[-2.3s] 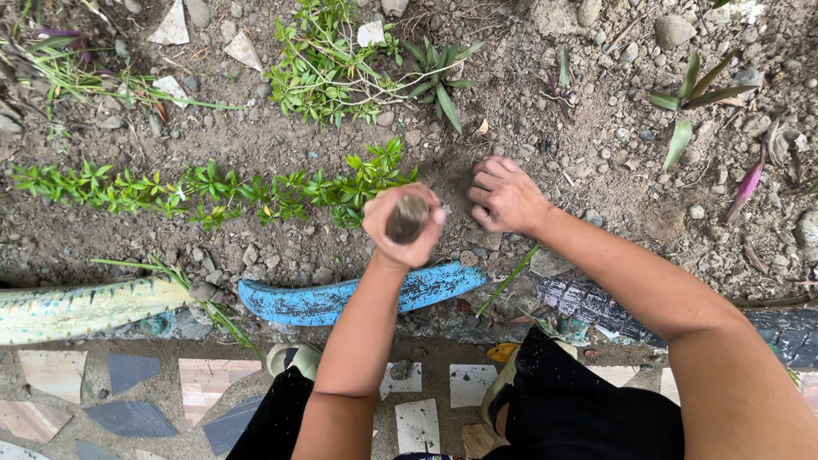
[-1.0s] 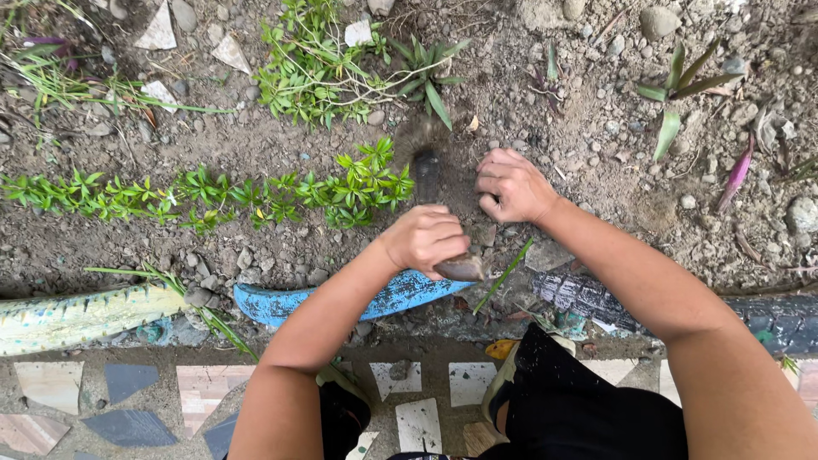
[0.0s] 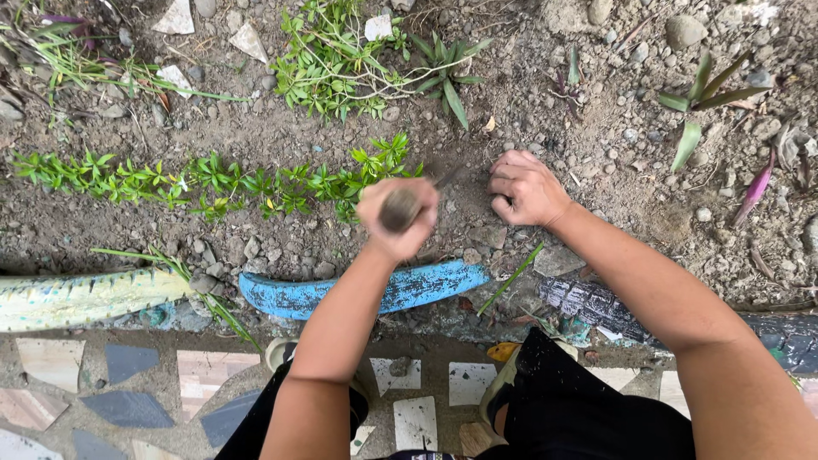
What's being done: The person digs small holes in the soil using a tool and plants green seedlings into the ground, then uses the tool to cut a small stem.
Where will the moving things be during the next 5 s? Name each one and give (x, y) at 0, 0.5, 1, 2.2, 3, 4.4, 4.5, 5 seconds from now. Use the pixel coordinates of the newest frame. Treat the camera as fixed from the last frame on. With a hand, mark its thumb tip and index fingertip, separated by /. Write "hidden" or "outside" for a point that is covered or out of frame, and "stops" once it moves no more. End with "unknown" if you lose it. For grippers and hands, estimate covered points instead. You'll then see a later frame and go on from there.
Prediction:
machete with wooden handle: (409, 204) (457, 218) (409, 156) (409, 164) (402, 166) (411, 201) (414, 198) (430, 196)
left hand: (434, 200)/(434, 196) (478, 243)/(473, 227) (420, 154)/(424, 150) (425, 164)/(426, 158) (426, 158)/(416, 147) (439, 204)/(438, 196) (435, 201)/(433, 187) (459, 214)/(460, 197)
right hand: (498, 198)/(496, 192) (498, 200)/(497, 192) (497, 198)/(497, 193) (500, 198)/(497, 191) (451, 199)/(445, 171) (491, 198)/(487, 189) (492, 199)/(488, 191) (496, 201)/(493, 191)

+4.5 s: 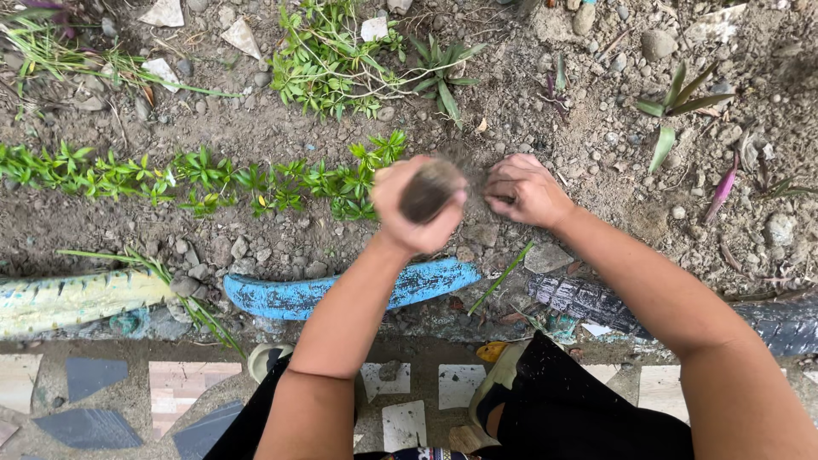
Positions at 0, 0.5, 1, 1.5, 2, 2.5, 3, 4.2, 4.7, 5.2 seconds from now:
machete with wooden handle: (429, 192) (444, 191) (435, 188) (477, 203) (430, 124) (437, 114) (432, 124) (460, 248) (423, 160) (450, 107)
left hand: (450, 195)/(449, 181) (471, 209)/(473, 192) (457, 185)/(455, 178) (491, 209)/(489, 200) (450, 92)/(442, 85) (466, 98)/(452, 91) (454, 104)/(449, 94) (498, 259)/(477, 260) (444, 156)/(424, 146) (474, 111)/(472, 98)
right hand: (490, 200)/(486, 193) (493, 202)/(491, 193) (490, 200)/(489, 194) (493, 202)/(489, 192) (493, 201)/(494, 196) (494, 203)/(494, 197) (497, 201)/(496, 194) (449, 198)/(441, 187) (467, 209)/(464, 197) (475, 208)/(468, 199)

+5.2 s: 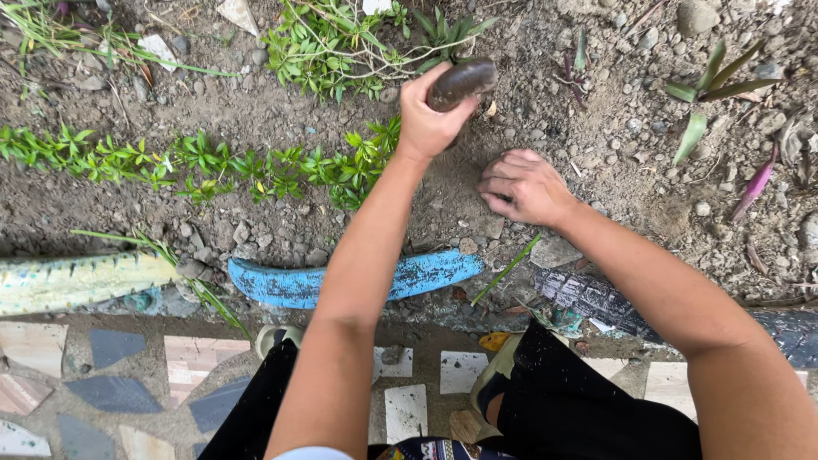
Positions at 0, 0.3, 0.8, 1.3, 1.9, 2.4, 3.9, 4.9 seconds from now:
machete with wooden handle: (456, 92) (471, 103) (481, 98) (447, 82) (432, 129) (429, 132) (440, 152) (429, 217)
left hand: (483, 96)/(481, 82) (486, 115)/(479, 98) (500, 107)/(493, 86) (471, 70)/(469, 60) (460, 123)/(446, 112) (455, 113)/(441, 98) (461, 157)/(461, 136) (458, 228)/(447, 209)
right hand: (486, 199)/(479, 189) (489, 201)/(484, 191) (490, 201)/(485, 192) (488, 196)/(486, 189) (450, 182)/(445, 162) (462, 195)/(462, 185) (466, 191)/(459, 171) (473, 191)/(470, 176)

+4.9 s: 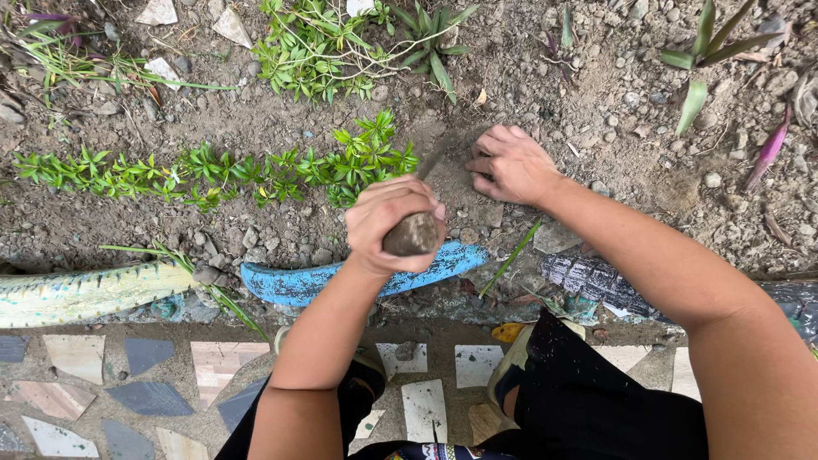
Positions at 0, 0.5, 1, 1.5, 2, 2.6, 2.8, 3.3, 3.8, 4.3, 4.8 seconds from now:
machete with wooden handle: (417, 211) (442, 212) (369, 186) (417, 144) (389, 94) (387, 97) (393, 94) (408, 76) (380, 80) (376, 80) (397, 89)
left hand: (446, 220)/(434, 201) (471, 241)/(464, 223) (379, 174)/(361, 173) (437, 136)/(426, 121) (403, 59)/(389, 51) (396, 61)/(390, 50) (406, 65)/(401, 46) (429, 76)/(418, 56) (382, 58)/(383, 50) (378, 44)/(370, 31) (414, 81)/(410, 70)
right hand: (474, 183)/(471, 168) (473, 182)/(468, 166) (453, 178)/(438, 164) (457, 186)/(457, 171) (453, 180)/(440, 162) (458, 186)/(446, 161) (455, 189)/(442, 169) (450, 172)/(438, 162) (452, 168)/(444, 159) (458, 164)/(448, 164) (458, 164)/(451, 163)

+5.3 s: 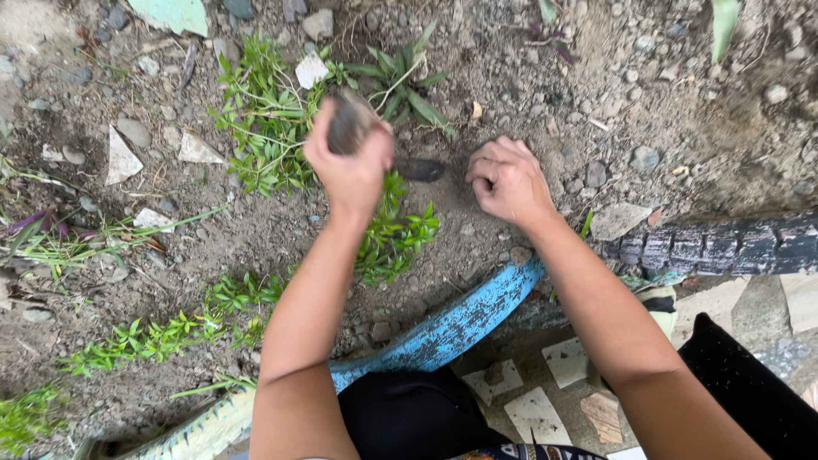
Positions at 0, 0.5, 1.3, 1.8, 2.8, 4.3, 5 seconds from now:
machete with wooden handle: (373, 146) (399, 160) (359, 135) (367, 163) (308, 189) (521, 230) (524, 306)
left hand: (380, 126)/(373, 121) (419, 153)/(406, 143) (345, 90)/(332, 86) (378, 156)/(361, 145) (311, 143)/(295, 155) (570, 255)/(557, 239) (585, 370)/(598, 350)
right hand: (484, 174)/(476, 178) (483, 176)/(476, 180) (483, 175)/(475, 178) (484, 176)/(476, 178) (460, 197)/(454, 175) (551, 174)/(539, 164) (485, 197)/(462, 183)

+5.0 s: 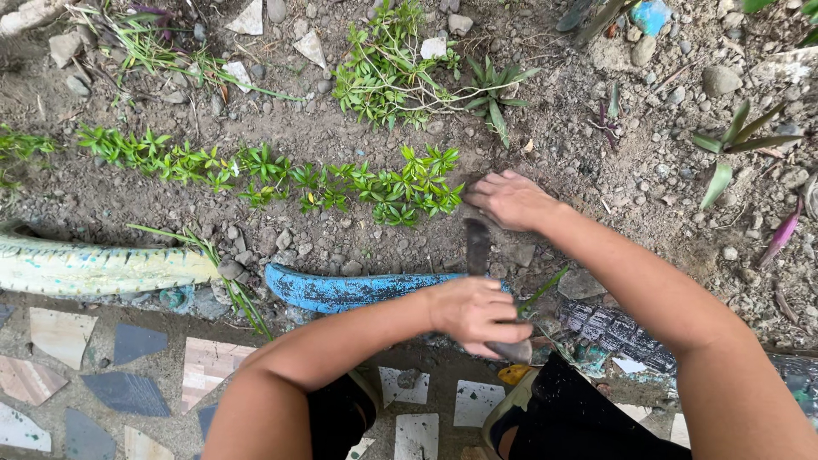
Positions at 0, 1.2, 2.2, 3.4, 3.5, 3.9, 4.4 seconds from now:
machete with wooden handle: (483, 284) (384, 246) (374, 122) (395, 132) (405, 137) (408, 151) (421, 147)
thin pale-stemmed seedling with green leaves: (445, 100) (454, 85) (490, 214) (496, 207) (495, 211) (494, 221) (491, 229)
left hand: (504, 356)/(525, 332) (387, 235)/(393, 209) (420, 179)/(427, 133) (382, 153)/(415, 94) (390, 161)/(423, 100) (385, 176)/(428, 113) (405, 172)/(439, 109)
right hand: (480, 214)/(468, 198) (524, 79)/(527, 72) (526, 95)/(532, 96) (491, 151)/(486, 147) (485, 154)/(479, 152) (473, 170)/(467, 168) (484, 138)/(468, 136)

